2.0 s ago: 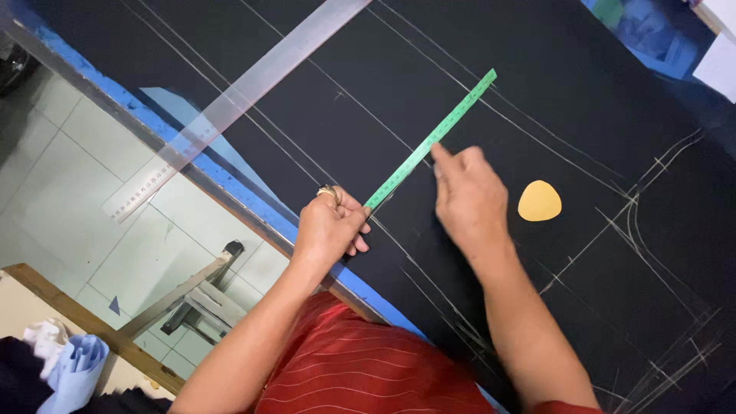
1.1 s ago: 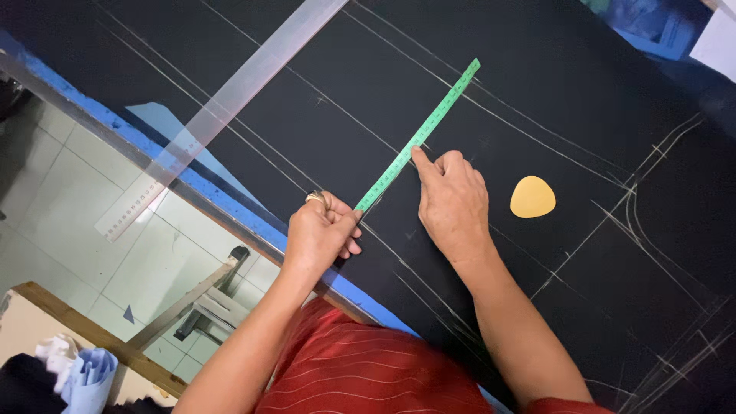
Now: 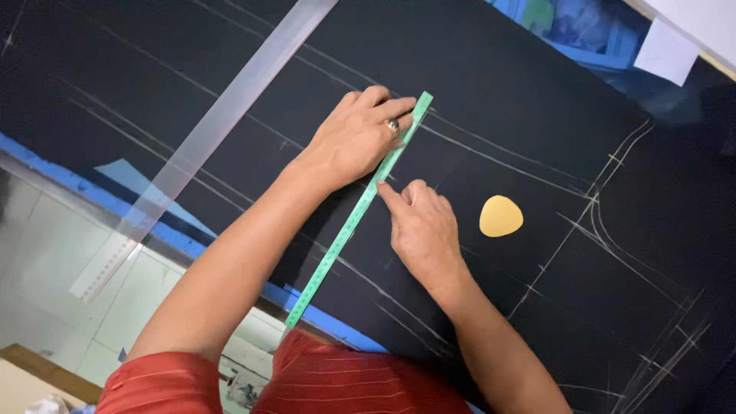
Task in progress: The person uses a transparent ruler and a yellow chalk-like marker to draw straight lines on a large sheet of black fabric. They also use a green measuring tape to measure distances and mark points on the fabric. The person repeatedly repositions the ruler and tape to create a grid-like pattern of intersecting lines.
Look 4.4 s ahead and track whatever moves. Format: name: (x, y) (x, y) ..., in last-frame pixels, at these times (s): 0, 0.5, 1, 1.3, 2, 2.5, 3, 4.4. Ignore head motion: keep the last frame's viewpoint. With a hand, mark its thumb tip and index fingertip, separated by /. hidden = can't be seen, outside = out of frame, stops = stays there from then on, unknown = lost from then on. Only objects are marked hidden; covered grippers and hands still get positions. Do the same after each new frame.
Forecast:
green measuring tape: (358, 214) (357, 212) (357, 214) (357, 214) (354, 227) (359, 210) (355, 214) (327, 209)
yellow tailor's chalk: (500, 216) (500, 216) (465, 97) (447, 87) (370, 227) (369, 227) (347, 258) (332, 365)
left hand: (403, 136)/(402, 124) (402, 137)/(408, 126) (407, 130)/(411, 128) (401, 130)/(408, 128) (397, 122)/(409, 123) (336, 270)/(339, 254) (335, 275)/(337, 255) (323, 255)/(320, 250)
right hand: (394, 206)/(380, 191) (488, 234)/(527, 205) (464, 106)/(468, 96) (449, 90)/(448, 84) (373, 233)/(386, 224) (373, 232)/(382, 224) (350, 261)/(348, 253) (341, 373)/(342, 357)

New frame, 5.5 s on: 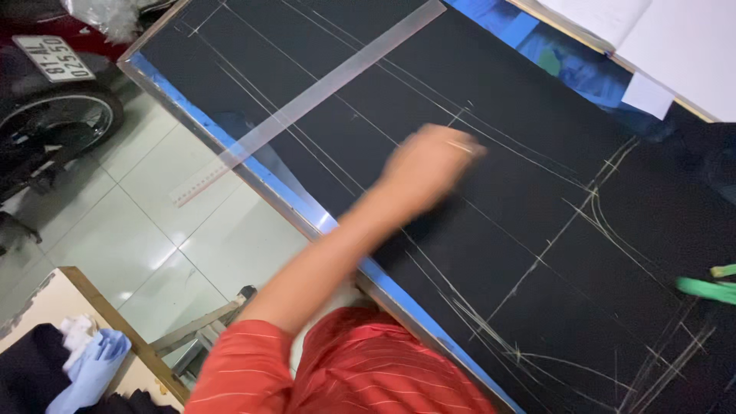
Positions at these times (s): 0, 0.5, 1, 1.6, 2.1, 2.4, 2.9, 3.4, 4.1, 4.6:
long transparent ruler: (308, 100) (326, 85) (399, 90) (424, 84) (423, 86) (414, 91) outside outside outside outside
yellow tailor's chalk: hidden (503, 239) (432, 174) (473, 118) (474, 111) (515, 77) (347, 101) (237, 12) outside outside
left hand: (474, 156)/(471, 155) (323, 109)/(311, 96) (427, 114)/(431, 109) (432, 122)/(446, 96) (433, 130)/(448, 102) (428, 130)/(443, 105) (240, 18)/(247, 10) outside outside outside

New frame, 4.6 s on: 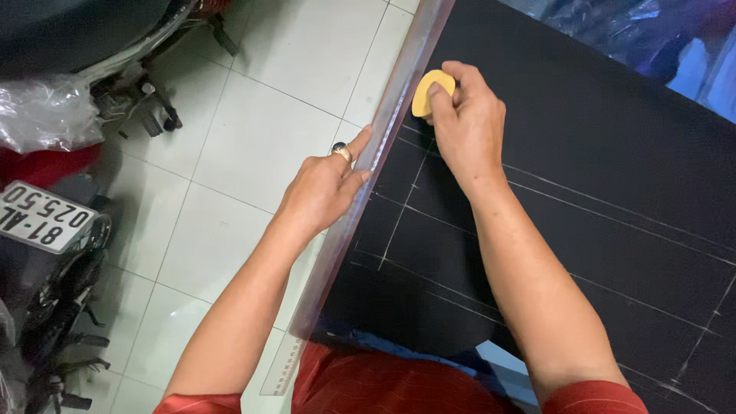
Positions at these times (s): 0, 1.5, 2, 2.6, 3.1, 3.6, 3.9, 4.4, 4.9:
long transparent ruler: (365, 173) (349, 297) (349, 298) (318, 290) (334, 151) (448, 180) (455, 169) (439, 153) (446, 157)
yellow tailor's chalk: (432, 93) (509, 170) (452, 131) (494, 160) (599, 308) (612, 207) (610, 186) (457, 133) (492, 119)
left hand: (364, 174)/(367, 128) (356, 272)/(356, 239) (358, 276)/(356, 243) (322, 275)/(316, 240) (241, 102)/(231, 101) (377, 156)/(376, 157) (415, 146)/(395, 149) (402, 133)/(383, 140) (410, 137)/(390, 142)
right hand: (441, 86)/(441, 69) (500, 172)/(506, 168) (449, 137)/(452, 133) (496, 168)/(500, 174) (598, 314)/(598, 286) (616, 209)/(611, 211) (611, 186)/(612, 193) (456, 140)/(459, 138) (493, 134)/(501, 139)

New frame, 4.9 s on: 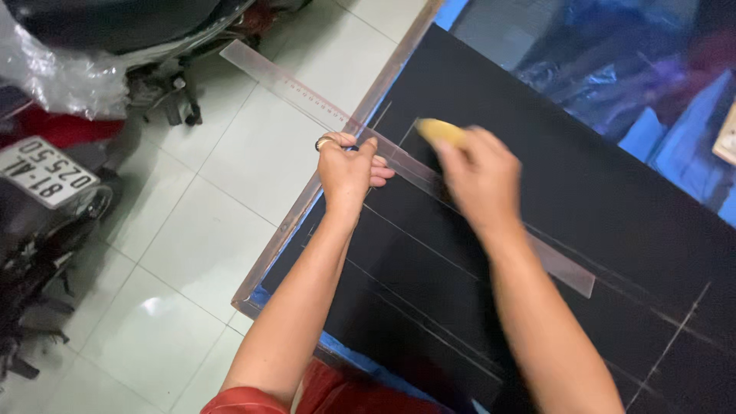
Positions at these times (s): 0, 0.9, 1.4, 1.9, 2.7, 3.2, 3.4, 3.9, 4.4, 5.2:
long transparent ruler: (403, 163) (426, 230) (480, 223) (433, 209) (450, 206) (459, 204) (459, 205) (446, 195) (419, 185) (384, 162)
yellow tailor's chalk: (443, 132) (644, 346) (656, 340) (728, 321) (721, 321) (684, 301) (677, 298) (644, 281) (576, 246) (495, 203)
left hand: (371, 138)/(356, 142) (378, 211)/(371, 210) (400, 180)/(390, 186) (376, 180)/(365, 177) (402, 174)/(385, 172) (415, 175)/(396, 168) (414, 172)/(393, 166) (398, 163)/(375, 156) (368, 152)/(344, 148) (317, 119)/(296, 118)
right hand: (442, 146)/(450, 152) (646, 355)/(645, 335) (660, 350)/(668, 338) (731, 328)/(727, 321) (721, 326)/(718, 318) (687, 307)/(687, 301) (681, 305)/(678, 298) (648, 287)/(646, 280) (581, 251)/(577, 246) (497, 208)/(498, 205)

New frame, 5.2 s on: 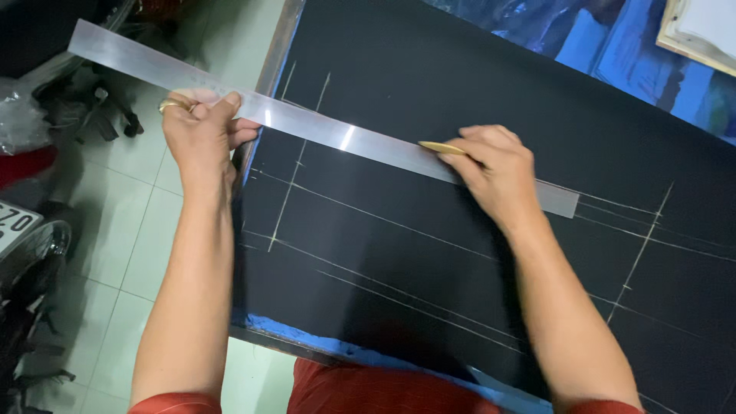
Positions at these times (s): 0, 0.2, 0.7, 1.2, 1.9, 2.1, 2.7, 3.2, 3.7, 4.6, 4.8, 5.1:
long transparent ruler: (322, 129) (322, 130) (314, 137) (403, 219) (569, 251) (584, 249) (592, 239) (624, 241) (606, 229) (544, 211) (531, 203) (516, 196)
yellow tailor's chalk: (442, 147) (364, 123) (290, 104) (602, 274) outside outside outside outside outside (728, 232) (719, 231) (666, 220)
left hand: (232, 94)/(210, 99) (233, 93)/(214, 96) (230, 112)/(209, 112) (334, 187)/(328, 184) (549, 252)/(545, 260) (565, 251)/(558, 259) (578, 243)/(562, 248) (604, 242)/(589, 250) (583, 227)/(568, 235) (532, 207)/(513, 213) (512, 197)/(494, 202) (496, 188)/(480, 194)
right hand: (444, 152)/(445, 149) (368, 129)/(370, 126) (310, 118)/(303, 107) (606, 287)/(605, 273) outside outside outside outside outside outside/(731, 230) (722, 235)/(715, 230) (669, 225)/(666, 218)

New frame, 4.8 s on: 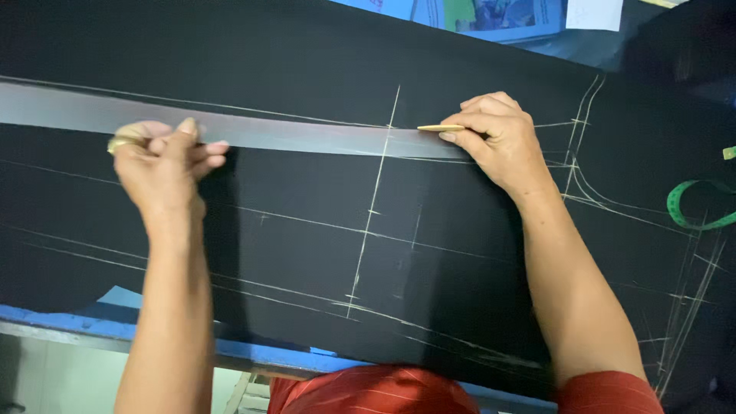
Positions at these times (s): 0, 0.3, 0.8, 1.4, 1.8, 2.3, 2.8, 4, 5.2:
long transparent ruler: (236, 131) (232, 128) (214, 179) (519, 197) (557, 204) (561, 207) (558, 200) (392, 232) (460, 185)
yellow tailor's chalk: (442, 128) (377, 124) (626, 96) (632, 222) (604, 204) (587, 162) (618, 82) (683, 238) (595, 366)
left hand: (194, 124)/(167, 132) (189, 120)/(169, 128) (134, 161)/(133, 168) (528, 150)/(513, 134) (579, 157)/(565, 129) (591, 160)/(578, 106) (575, 153)/(577, 98) (354, 198)/(346, 192) (406, 173)/(390, 178)
right hand: (444, 131)/(440, 128) (378, 129)/(378, 122) (611, 105)/(616, 94) (634, 224)/(630, 225) (604, 209)/(598, 218) (584, 167)/(584, 182) (617, 89)/(620, 109) (694, 242)/(681, 234) (613, 372)/(602, 367)

